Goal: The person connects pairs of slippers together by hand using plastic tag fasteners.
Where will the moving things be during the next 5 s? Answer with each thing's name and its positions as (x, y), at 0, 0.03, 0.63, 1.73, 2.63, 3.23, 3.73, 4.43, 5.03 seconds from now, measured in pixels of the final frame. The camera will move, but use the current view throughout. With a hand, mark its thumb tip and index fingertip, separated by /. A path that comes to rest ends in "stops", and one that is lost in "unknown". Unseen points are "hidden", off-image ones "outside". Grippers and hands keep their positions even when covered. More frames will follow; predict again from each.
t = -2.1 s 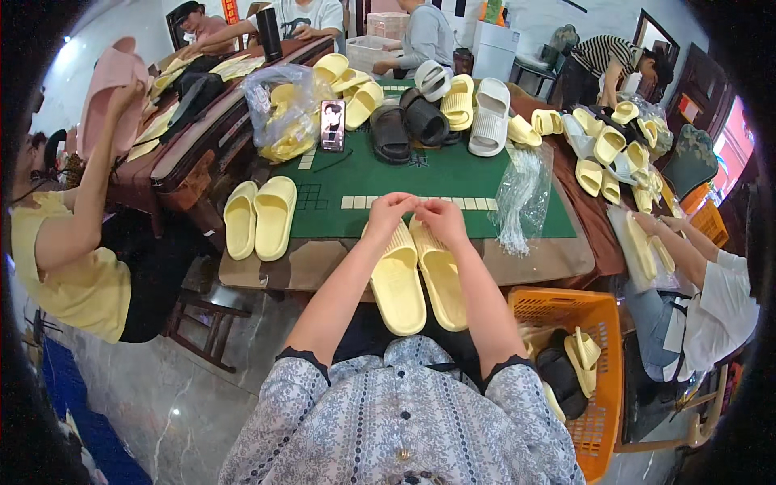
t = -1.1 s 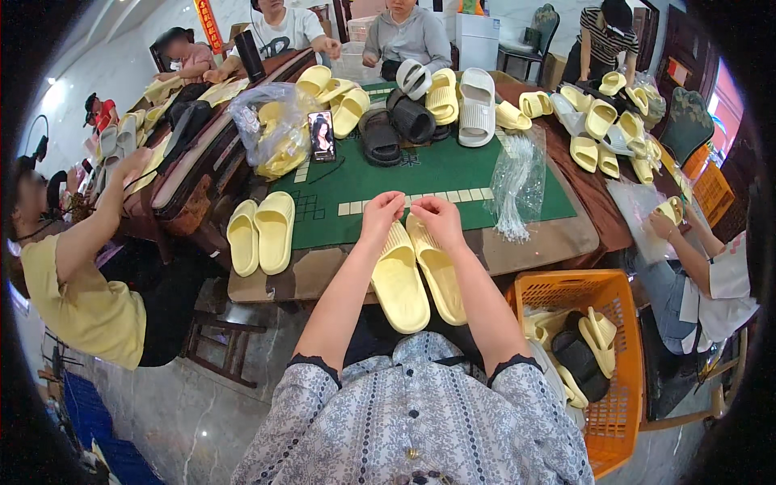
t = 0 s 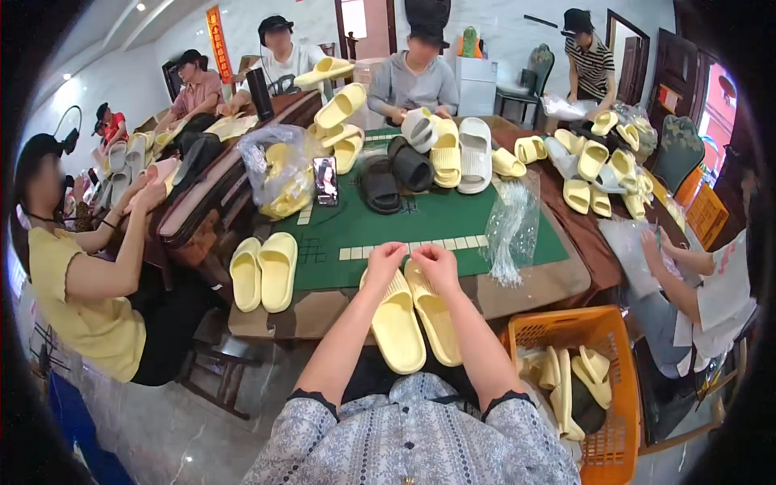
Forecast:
yellow slipper: (396, 325) (396, 325) (396, 325) (396, 325) (396, 325) (396, 325) (396, 325) (382, 306) (283, 276)
yellow slipper: (436, 319) (436, 319) (436, 319) (436, 319) (436, 319) (436, 319) (436, 319) (432, 314) (337, 295)
left hand: (404, 246)/(405, 246) (405, 246)/(406, 247) (408, 251)/(408, 251) (416, 250)/(416, 249) (411, 248)/(411, 249) (411, 249)/(411, 250) (406, 247)/(404, 245) (423, 307)/(407, 280) (310, 293)/(306, 271)
right hand: (413, 253)/(416, 253) (414, 253)/(416, 253) (415, 253)/(417, 254) (424, 254)/(426, 253) (420, 252)/(423, 251) (421, 254)/(424, 251) (420, 252)/(422, 252) (450, 244)/(451, 247) (424, 269)/(427, 271)

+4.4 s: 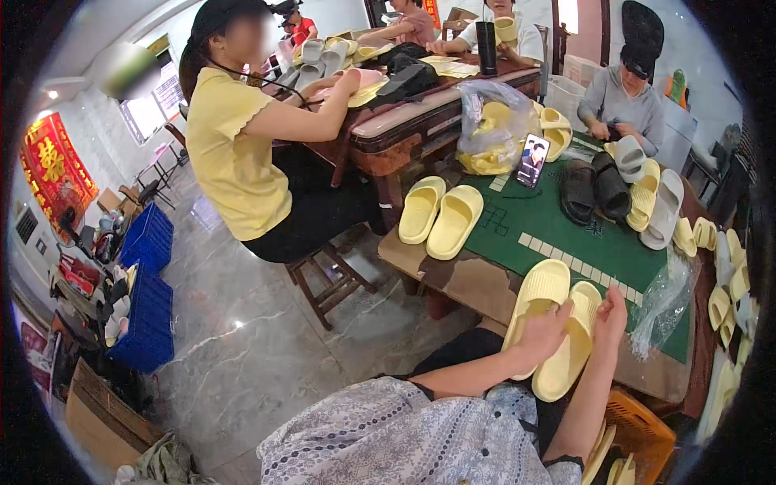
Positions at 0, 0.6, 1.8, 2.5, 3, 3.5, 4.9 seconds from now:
yellow slipper: (533, 309) (470, 231) (424, 193) stops
yellow slipper: (570, 343) (508, 276) (473, 225) stops
black slipper: (576, 192) (576, 192) (583, 180) (577, 234) (553, 267) (556, 266) (552, 307)
black slipper: (577, 200) (577, 200) (583, 186) (578, 238) (556, 278) (563, 277) (596, 306)
left hand: (565, 332)/(568, 299) (485, 260)/(494, 239) (480, 291)/(486, 281) (480, 289)/(483, 283) (561, 277)/(541, 235) (563, 276)/(540, 238) (547, 285)/(552, 264)
right hand: (615, 288)/(613, 291) (584, 297)/(584, 300) (566, 198)/(576, 184) (561, 275)/(574, 252) (565, 320)/(564, 295) (565, 292)/(583, 281) (617, 295)/(620, 290)

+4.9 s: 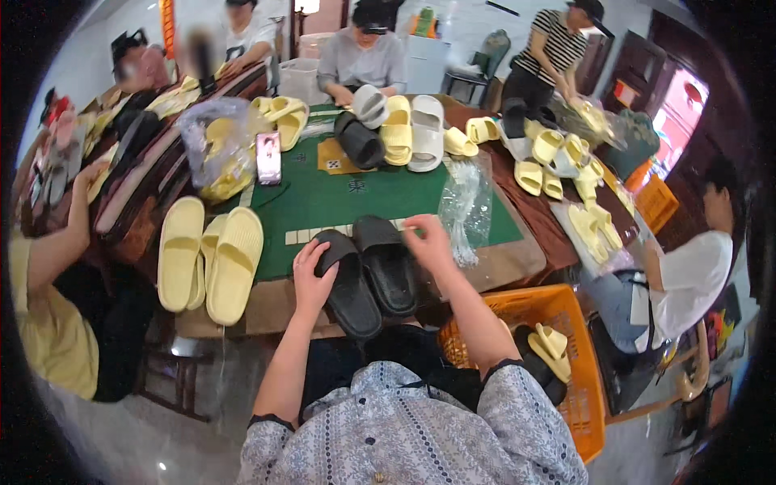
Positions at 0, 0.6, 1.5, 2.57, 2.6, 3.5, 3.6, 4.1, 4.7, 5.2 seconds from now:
thin plastic tag fastener: hidden hidden (323, 290) (347, 288) (346, 286) (351, 255) (342, 240) (338, 236) (351, 229) (382, 243)
right hand: (409, 232)/(409, 226) (447, 236)/(444, 237) (349, 297)/(353, 293) (373, 318)/(378, 317) (374, 317)/(380, 316) (375, 283)/(377, 282) (401, 289)/(404, 288) (473, 265)/(473, 269) (412, 263)/(411, 267) (389, 260)/(389, 261)

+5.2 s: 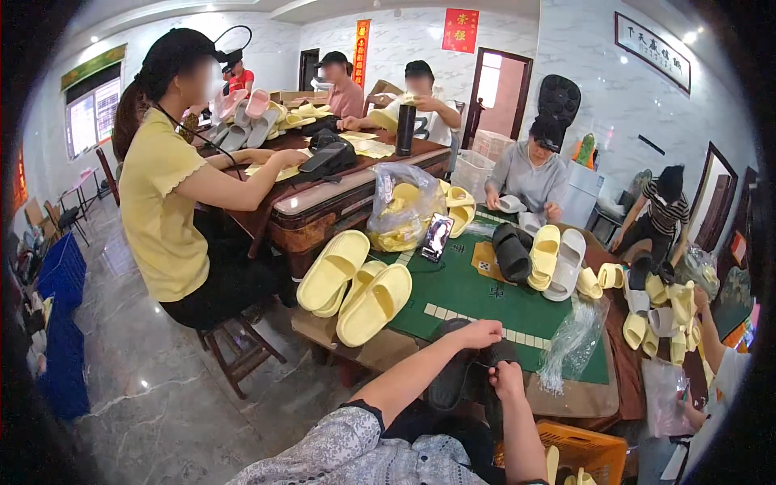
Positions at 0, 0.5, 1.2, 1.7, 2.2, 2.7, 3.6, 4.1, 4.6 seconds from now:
black slipper: (498, 370) (497, 371) (499, 374) (490, 384) stops
thin plastic tag fastener: (498, 347) (494, 349) (496, 335) (494, 326) (483, 324) (488, 316) (484, 320) stops
left hand: (499, 338)/(498, 336) (502, 346)/(499, 342) (495, 324)/(491, 326) (492, 317)/(488, 320) (482, 314)/(481, 314) stops
right hand: (498, 363)/(497, 364) (483, 367)/(482, 365) (483, 376)/(485, 373) (503, 359)/(501, 356) (485, 324)/(486, 320) (492, 321)/(491, 322) stops

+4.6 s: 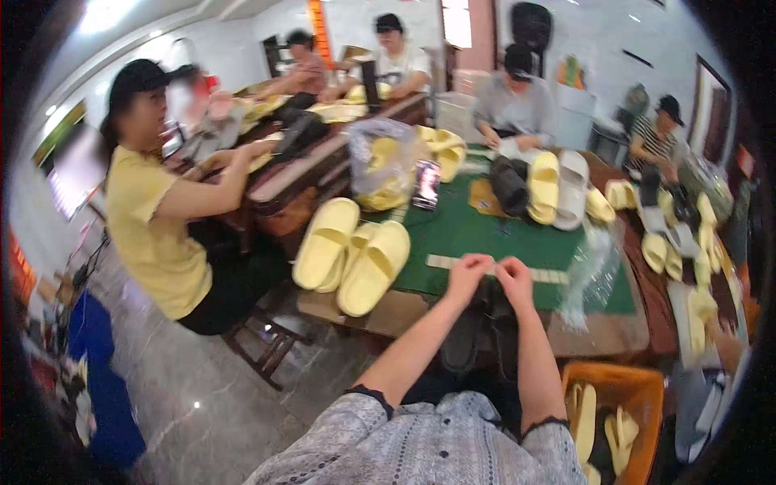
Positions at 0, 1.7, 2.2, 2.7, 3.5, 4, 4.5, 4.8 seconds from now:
black slipper: (463, 332) (463, 332) (463, 332) (463, 332) (435, 308) (396, 247) (346, 236) (355, 243)
black slipper: (503, 332) (503, 332) (503, 332) (503, 332) (470, 328) (427, 292) (368, 265) (381, 270)
left hand: (486, 261)/(487, 258) (495, 264)/(497, 263) (497, 269)/(497, 267) (488, 260)/(487, 256) (456, 306)/(455, 283) (395, 276)/(408, 245) (352, 246)/(353, 222) (371, 255)/(358, 223)
right hand: (498, 268)/(500, 272) (503, 268)/(504, 271) (503, 269)/(505, 272) (503, 265)/(503, 268) (523, 285)/(522, 282) (511, 314)/(511, 313) (606, 404)/(613, 406) (570, 426)/(595, 417)

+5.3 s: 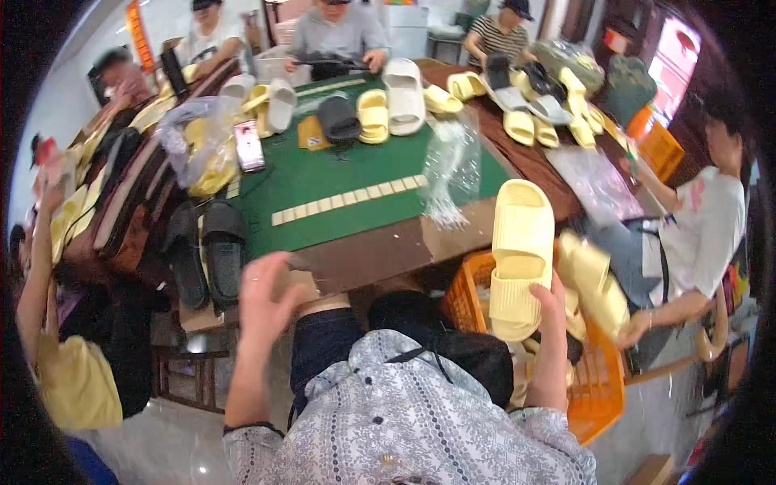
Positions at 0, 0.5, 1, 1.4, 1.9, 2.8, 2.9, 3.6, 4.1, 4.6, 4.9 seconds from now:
yellow slipper: (518, 289) (384, 281) (385, 275) (335, 299) (314, 246) (311, 272) stops
yellow slipper: (524, 236) (413, 246) (437, 249) (500, 195) (378, 245) (368, 256) stops
left hand: (298, 288)/(284, 257) (370, 338)/(359, 300) (351, 337)/(342, 312) (289, 327)/(293, 308) (284, 219)/(286, 216) (318, 182)/(310, 177) (339, 174)/(328, 161) (213, 105)/(177, 98) (200, 118)/(181, 118) (216, 116)/(206, 121) (223, 109)/(218, 113)
right hand: (534, 285)/(536, 260) (421, 256)/(414, 244) (429, 254)/(439, 230) (515, 196)/(507, 182) (395, 227)/(388, 208) (381, 235)/(385, 223) stops

